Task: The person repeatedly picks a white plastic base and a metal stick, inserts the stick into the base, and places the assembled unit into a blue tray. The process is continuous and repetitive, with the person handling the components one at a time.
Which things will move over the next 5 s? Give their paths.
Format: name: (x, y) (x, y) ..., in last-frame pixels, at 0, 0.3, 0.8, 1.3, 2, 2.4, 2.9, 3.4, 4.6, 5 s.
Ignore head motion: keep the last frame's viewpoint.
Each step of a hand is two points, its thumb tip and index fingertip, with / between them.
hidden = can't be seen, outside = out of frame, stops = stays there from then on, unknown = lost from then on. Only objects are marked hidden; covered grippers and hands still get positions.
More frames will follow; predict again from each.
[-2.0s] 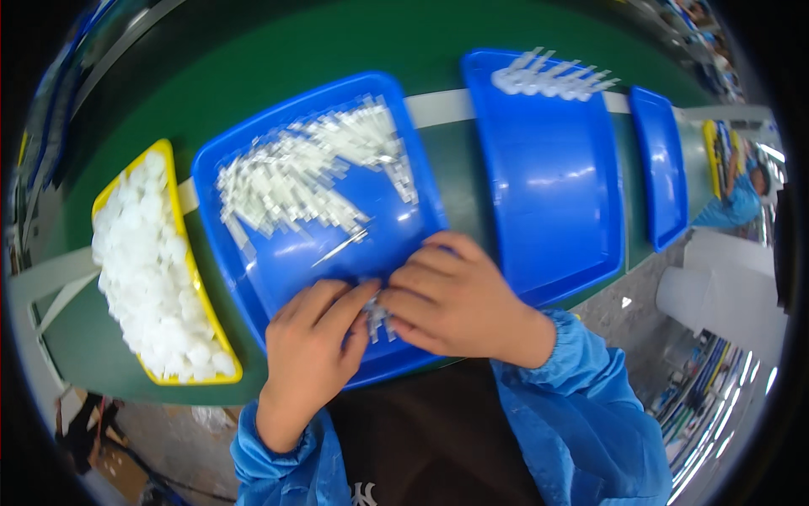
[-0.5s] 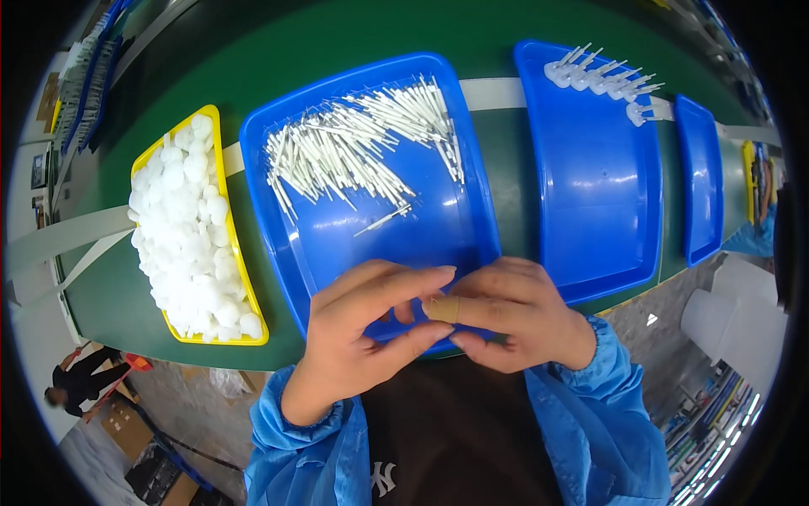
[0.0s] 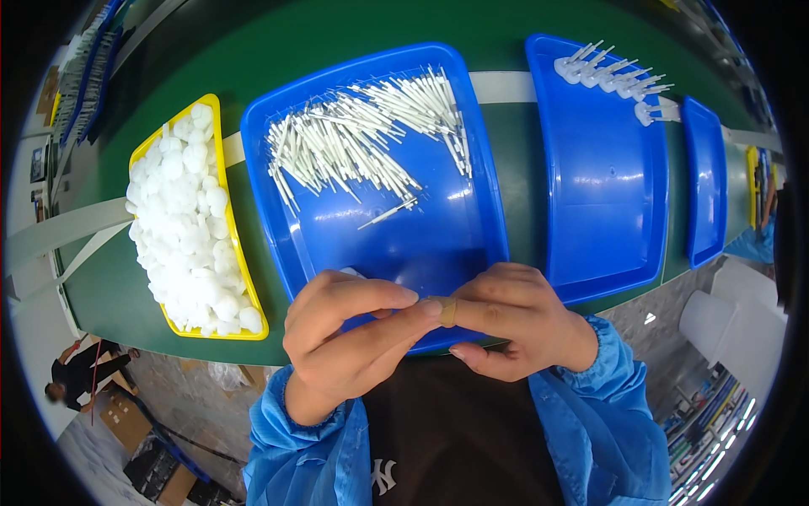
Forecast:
white plastic base: hidden hidden (346, 279) (346, 279) (346, 279) (346, 279) (346, 279) (348, 293) (350, 182) (336, 177)
white metal-tipped stick: (386, 215) (386, 215) (386, 215) (386, 215) (386, 215) (386, 215) (386, 215) (381, 247) (406, 195) (403, 198)
left hand: (429, 318)/(429, 294) (433, 323)/(434, 301) (429, 323)/(434, 314) (426, 316)/(428, 304) (445, 340)/(450, 299) (429, 338)/(431, 320) (398, 337)/(398, 329) (361, 301)/(347, 269) (373, 211)/(362, 157) (359, 204)/(344, 152)
right hand: (455, 346)/(426, 312) (461, 344)/(441, 322) (457, 340)/(452, 328) (449, 330)/(446, 316) (456, 324)/(446, 310) (453, 335)/(423, 320) (451, 375)/(409, 355) (414, 240)/(405, 232) (410, 206)/(402, 188) (407, 214)/(400, 188)

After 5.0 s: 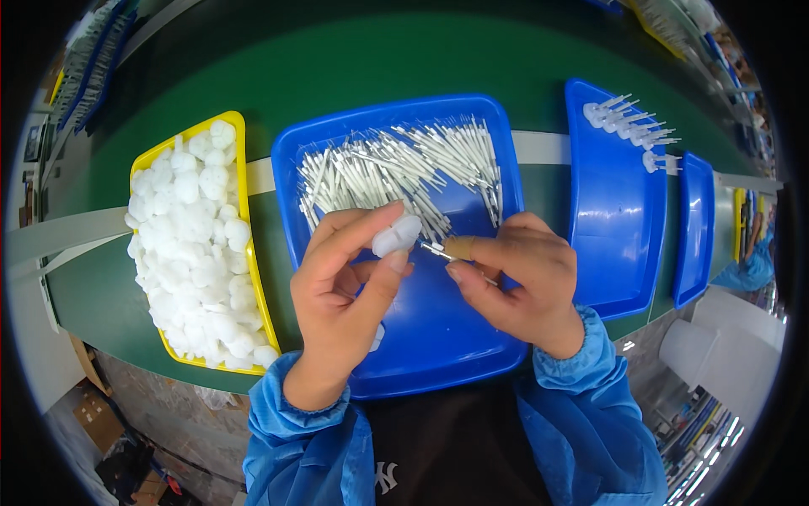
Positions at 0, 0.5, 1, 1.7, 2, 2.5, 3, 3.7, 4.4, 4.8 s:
white plastic base: (397, 237) (410, 238) (415, 247) (425, 259) (426, 258) (432, 266) (438, 270) (402, 242) stops
white metal-tipped stick: (453, 258) (458, 258) (443, 255) (469, 266) (461, 266) hidden hidden (422, 292) (425, 294) (435, 286)
white metal-tipped stick: hidden hidden hidden hidden hidden hidden hidden (450, 226) (463, 254) (454, 257)
left hand: (403, 257)/(395, 204) (400, 258)/(410, 218) (413, 260)/(419, 224) (413, 270)/(422, 231) (434, 282)/(419, 231) (432, 290)/(440, 230) (435, 290)/(449, 236) (402, 258)/(404, 215) (401, 257)/(407, 216) (403, 255)/(403, 209)
right hand: (449, 269)/(448, 247) (446, 265)/(450, 247) (430, 275)/(443, 264) (436, 266)/(446, 255) (445, 270)/(450, 248) (464, 283)/(450, 254) (486, 302)/(468, 290) (480, 242)/(470, 221) (471, 260)/(456, 246) (447, 263)/(444, 244)

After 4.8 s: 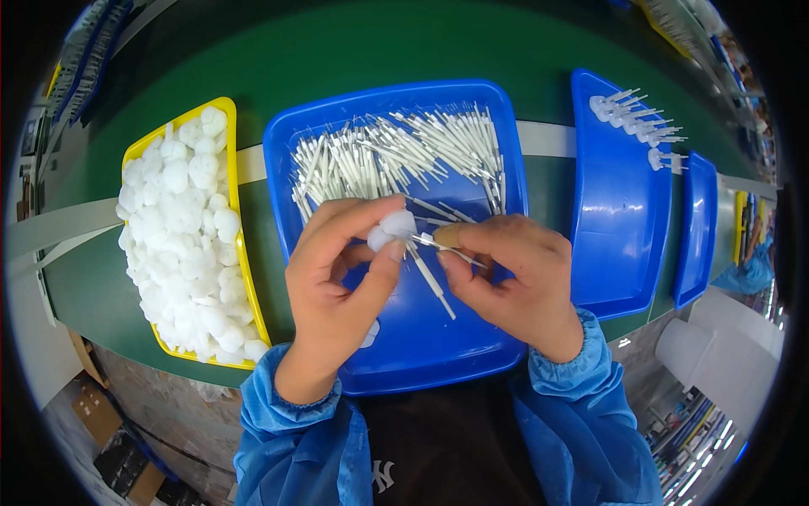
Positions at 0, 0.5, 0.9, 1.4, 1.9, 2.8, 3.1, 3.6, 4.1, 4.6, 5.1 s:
white plastic base: (392, 230) (395, 228) (409, 237) (410, 244) (406, 249) (430, 265) (398, 258) (393, 218) (389, 232) (392, 247) hidden
white metal-tipped stick: (431, 281) (426, 264) (438, 280) (444, 283) hidden hidden (400, 313) (409, 264) (389, 287) (383, 307) (465, 293)
white metal-tipped stick: (451, 250) (449, 250) (438, 242) (459, 254) hidden hidden (421, 313) (436, 240) (422, 282) (415, 308) (450, 291)
white metal-tipped stick: hidden hidden hidden hidden hidden hidden hidden (472, 216) (489, 248) (461, 235) (471, 255)
left hand: (398, 247)/(398, 199) (392, 244)/(399, 199) (400, 251)/(419, 209) (396, 257)/(416, 215) (426, 275)/(413, 219) (439, 290)/(439, 230) (394, 262)/(404, 234) (378, 257)/(385, 173) (394, 253)/(404, 191) (390, 270)/(411, 210) (400, 261)/(413, 230)
right hand: (444, 257)/(442, 237) (435, 257)/(437, 235) (428, 262)/(438, 255) (428, 255)/(437, 246) (445, 271)/(447, 236) (471, 296)/(461, 270) (464, 256)/(459, 230) (476, 227)/(469, 208) (473, 260)/(499, 240) (458, 248)/(473, 232) (471, 267)/(490, 249)

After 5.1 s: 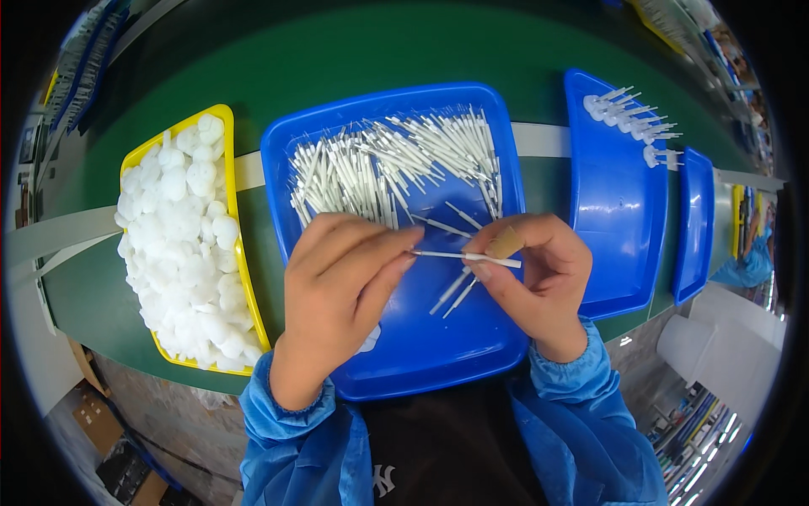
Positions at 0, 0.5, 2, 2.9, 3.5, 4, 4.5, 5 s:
white plastic base: hidden hidden (469, 298) (438, 272) (445, 277) (441, 283) (458, 293) (459, 298)
white metal-tipped stick: (463, 295) (463, 295) (448, 350) (437, 323) (446, 321) (452, 321) hidden hidden
white metal-tipped stick: (447, 293) (447, 293) (476, 343) (444, 312) (454, 316) (460, 319) hidden hidden
white metal-tipped stick: (468, 257) (449, 273) (488, 311) (470, 293) (450, 278) (444, 280) hidden hidden
left hand: (397, 265)/(410, 233) (415, 277)/(417, 264) (436, 315)/(456, 257) (395, 293)/(417, 258) (403, 296)/(431, 256) (411, 308)/(425, 262) (440, 314)/(439, 261) (433, 315)/(450, 263)
right hand: (468, 269)/(486, 250) (447, 282)/(451, 265) (475, 311)/(484, 298) (451, 300)/(463, 283) (450, 290)/(460, 279) (444, 291)/(454, 279) (470, 314)/(463, 287) (479, 315)/(462, 294)

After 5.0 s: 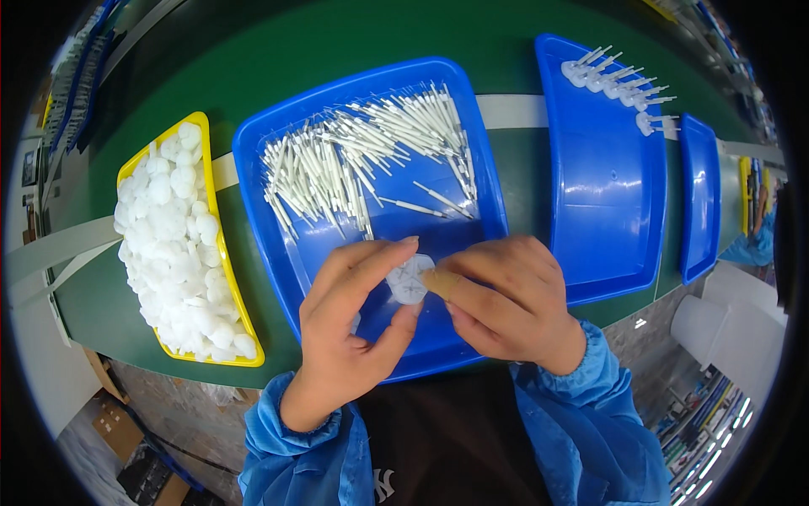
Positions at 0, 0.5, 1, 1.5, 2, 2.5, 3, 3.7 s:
white plastic base: (410, 278) (420, 288) (423, 271) (496, 232) (562, 194) (636, 160) (647, 125) (647, 125)
white plastic base: (354, 320) (354, 320) (354, 320) (354, 320) (351, 324) (348, 328) (359, 304) (387, 274)
white metal-tipped stick: (444, 200) (444, 200) (444, 200) (444, 200) (444, 200) (444, 200) (436, 229) (423, 278)
left hand: (406, 299)/(413, 244) (405, 309)/(427, 257) (387, 303)/(389, 236) (422, 284)/(440, 262) (394, 294)/(399, 264) (343, 344)/(337, 307) (361, 313)/(356, 275) (398, 295)/(403, 230)
right hand: (455, 299)/(429, 276) (464, 286)/(442, 260) (457, 287)/(446, 268) (470, 285)/(465, 270) (572, 210)/(577, 210) (622, 161)/(630, 152) (453, 220)/(442, 196) (423, 280)/(427, 263)

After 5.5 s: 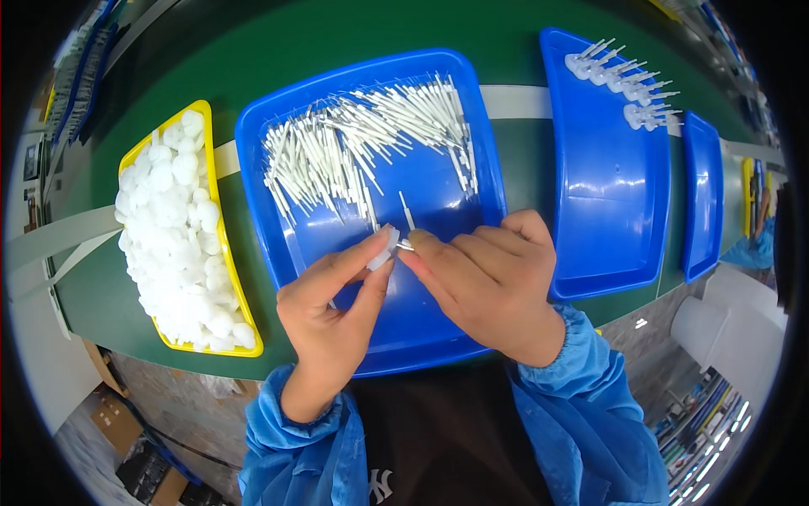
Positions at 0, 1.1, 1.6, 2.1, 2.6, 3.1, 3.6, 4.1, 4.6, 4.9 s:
white plastic base: (383, 248) (410, 281) (421, 293) (366, 298) (372, 271) (381, 259) (392, 260) (410, 269) (412, 280) (399, 282)
white metal-tipped stick: (407, 247) hidden hidden (384, 350) (402, 319) (421, 305) (420, 297) (423, 311) (432, 323) (421, 330)
white metal-tipped stick: (407, 213) (407, 213) (407, 213) (406, 209) (412, 289) (438, 283) (419, 266) (440, 274) (433, 279) (428, 283)
left hand: (385, 264)/(381, 229) (421, 293)/(416, 247) (430, 301)/(429, 259) (376, 308)/(374, 282) (379, 281)/(381, 239) (386, 275)/(379, 230) (389, 275)/(397, 238) (407, 276)/(419, 246) (421, 279)/(429, 252) (404, 288)/(410, 255)
right hand: (422, 258)/(425, 243) (426, 285)/(428, 256) (432, 301)/(443, 273) (446, 256)/(431, 237) (434, 292)/(424, 279) (434, 288)/(436, 273) (423, 282)/(431, 271) (441, 279)/(443, 263) (462, 269)/(465, 258) (432, 286)/(435, 272)

